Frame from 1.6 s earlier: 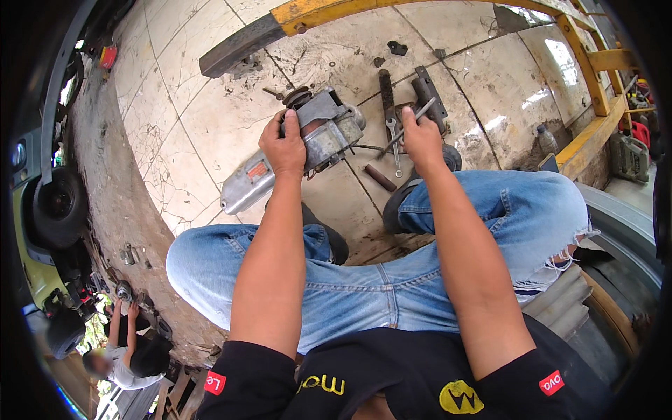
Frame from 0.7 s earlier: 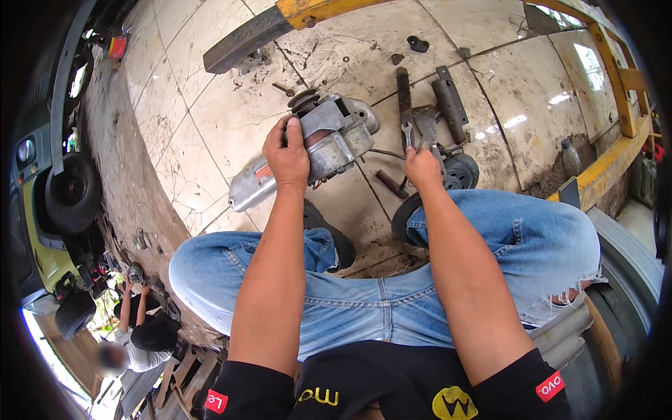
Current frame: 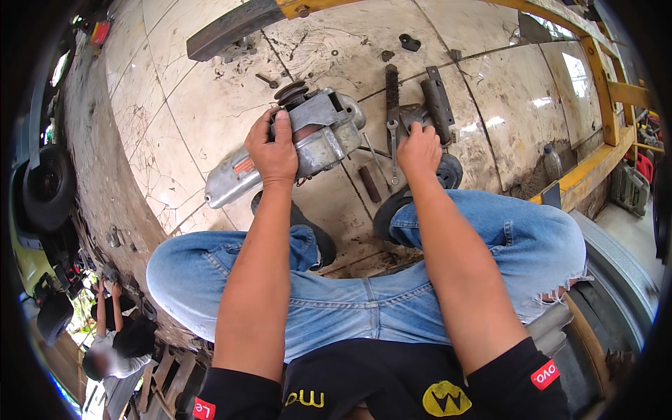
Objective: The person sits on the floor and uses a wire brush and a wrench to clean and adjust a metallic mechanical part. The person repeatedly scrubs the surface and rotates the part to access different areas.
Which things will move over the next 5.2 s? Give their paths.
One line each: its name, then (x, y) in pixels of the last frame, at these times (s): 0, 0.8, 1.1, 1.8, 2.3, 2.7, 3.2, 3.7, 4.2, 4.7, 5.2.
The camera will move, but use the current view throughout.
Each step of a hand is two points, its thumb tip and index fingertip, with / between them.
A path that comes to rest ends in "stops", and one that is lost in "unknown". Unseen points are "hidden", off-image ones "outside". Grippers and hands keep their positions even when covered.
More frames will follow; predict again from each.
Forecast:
flat metal scraper: (413, 119) (371, 129) (356, 125) (357, 125) (356, 124) (350, 125) (356, 124) (372, 124) (364, 140) (430, 118) (403, 117)
left hand: (282, 113)/(279, 112) (289, 106)/(283, 105) (293, 109)/(286, 108) (297, 105)/(286, 104) (296, 106)/(285, 104) (297, 106)/(286, 104) (298, 105)/(286, 104) (296, 105)/(287, 103) (296, 105)/(288, 103) (297, 105)/(290, 103) (298, 110)/(289, 106)
right hand: (409, 141)/(414, 131) (361, 144)/(375, 133) (339, 133)/(364, 119) (341, 132)/(361, 126) (342, 131)/(362, 128) (337, 136)/(359, 132) (344, 132)/(365, 133) (357, 130)/(370, 132) (350, 144)/(368, 136) (429, 122)/(442, 119) (370, 183)/(375, 182)

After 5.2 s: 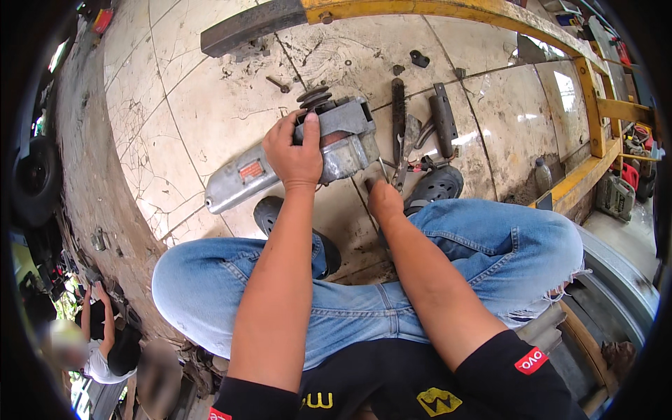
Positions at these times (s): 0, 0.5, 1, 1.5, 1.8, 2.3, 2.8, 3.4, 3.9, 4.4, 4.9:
brown rolled sandpaper: (372, 185) (400, 151) (343, 166) (347, 180) (350, 178) (351, 162) (359, 154) (364, 151) (399, 176) (402, 171) (372, 171)
left hand: (314, 117)/(303, 113) (315, 112)/(301, 110) (320, 110)/(307, 108) (321, 113)/(306, 111) (321, 112)/(307, 110) (320, 111)/(308, 108) (315, 110)/(303, 108) (312, 111)/(301, 108) (309, 110)/(299, 107) (300, 110)/(293, 109) (289, 114)/(288, 114)
right hand: (370, 193)/(375, 192) (402, 152)/(407, 140) (370, 158)/(361, 131) (379, 174)/(367, 143) (379, 179)/(369, 149) (370, 175)/(366, 146) (368, 174)/(365, 143) (368, 177)/(364, 143) (393, 174)/(397, 151) (381, 175)/(384, 155) (350, 192)/(341, 161)

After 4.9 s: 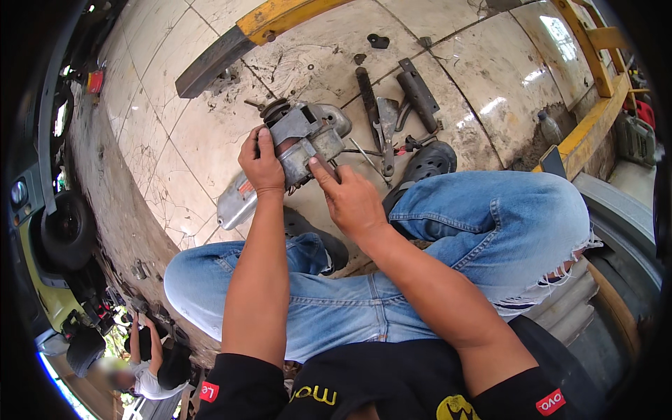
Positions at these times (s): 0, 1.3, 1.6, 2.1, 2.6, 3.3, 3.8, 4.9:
brown rolled sandpaper: (324, 167) (321, 154) (326, 160) (318, 149) (316, 141) (311, 145) (314, 144) (323, 142)
left hand: (262, 130)/(265, 129) (266, 131)/(267, 131) (266, 129)/(266, 128) (268, 128)/(268, 128) (271, 126)/(270, 126) (273, 128)/(272, 127) (275, 127)/(272, 126) (281, 123)/(274, 122)
right hand: (329, 189)/(311, 162) (331, 187)/(317, 159) (330, 183)/(315, 152) (330, 169)/(311, 144) (334, 162)/(308, 144) (328, 161)/(304, 147) (333, 164)/(308, 150) (341, 155)/(318, 142)

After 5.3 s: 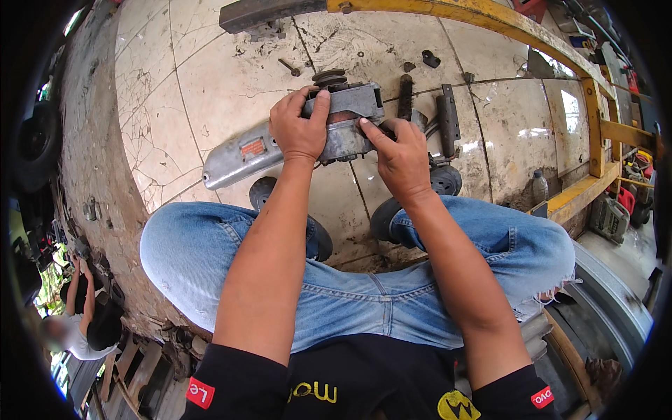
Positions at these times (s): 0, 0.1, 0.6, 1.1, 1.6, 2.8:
brown rolled sandpaper: (368, 126) (367, 125) (364, 123) (360, 117) (354, 115) (358, 110)
right hand: (380, 143)/(361, 123) (379, 142)/(361, 122) (376, 137)/(368, 119) (373, 131)/(370, 121) (374, 134)/(366, 122) (374, 127)/(372, 119)

